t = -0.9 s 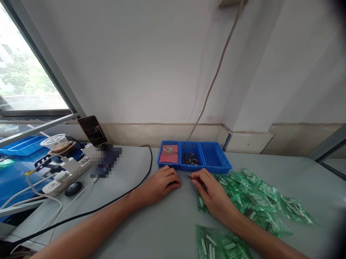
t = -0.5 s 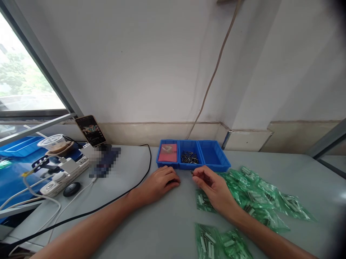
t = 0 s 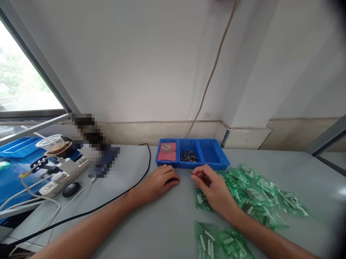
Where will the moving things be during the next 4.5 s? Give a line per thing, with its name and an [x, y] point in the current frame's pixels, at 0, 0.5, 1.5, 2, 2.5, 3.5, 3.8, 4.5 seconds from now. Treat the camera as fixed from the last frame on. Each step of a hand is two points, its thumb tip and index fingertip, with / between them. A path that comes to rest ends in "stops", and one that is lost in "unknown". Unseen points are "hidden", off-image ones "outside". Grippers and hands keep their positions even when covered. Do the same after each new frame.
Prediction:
small dark screw: [191, 173] [192, 168] [197, 162] hidden hidden hidden hidden hidden
left hand: [178, 182]/[179, 182] [178, 182]/[179, 183] [179, 182]/[181, 182] [177, 181]/[182, 182] [175, 178]/[172, 179] [177, 181]/[176, 181] stops
right hand: [193, 175]/[194, 177] [196, 171]/[193, 176] [199, 162]/[199, 170] [190, 173]/[188, 176] [183, 189]/[178, 188] [184, 189]/[177, 189] stops

